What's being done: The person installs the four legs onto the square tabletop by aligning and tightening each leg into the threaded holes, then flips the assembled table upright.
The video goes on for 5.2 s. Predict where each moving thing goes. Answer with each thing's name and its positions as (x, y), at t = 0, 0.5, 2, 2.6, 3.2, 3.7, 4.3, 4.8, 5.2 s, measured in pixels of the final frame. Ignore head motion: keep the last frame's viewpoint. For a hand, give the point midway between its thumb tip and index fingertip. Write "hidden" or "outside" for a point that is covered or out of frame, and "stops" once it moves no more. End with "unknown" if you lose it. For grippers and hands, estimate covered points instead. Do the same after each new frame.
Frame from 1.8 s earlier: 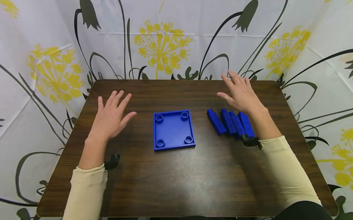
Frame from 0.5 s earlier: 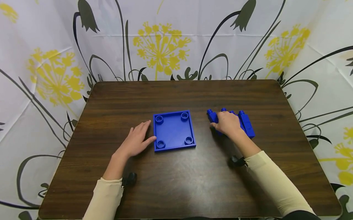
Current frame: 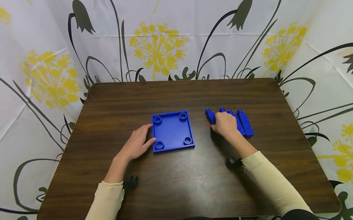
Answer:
blue square table leg: (215, 121) (212, 114) (160, 113) (159, 109) (155, 113) stops
right hand: (207, 123) (204, 115) (155, 108) (149, 104) (146, 110) (145, 110) (146, 112) stops

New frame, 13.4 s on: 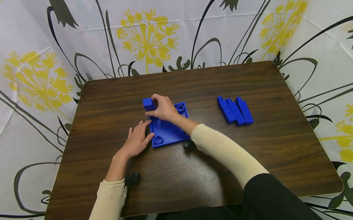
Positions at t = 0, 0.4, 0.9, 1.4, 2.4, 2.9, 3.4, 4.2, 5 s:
blue square table leg: (226, 110) (226, 110) (226, 110) (226, 110) (226, 110) (225, 108) (219, 111) (217, 112) (206, 94)
right hand: (142, 109) (142, 109) (142, 109) (142, 109) (205, 105) (216, 110) (214, 113) (213, 114) (197, 92)

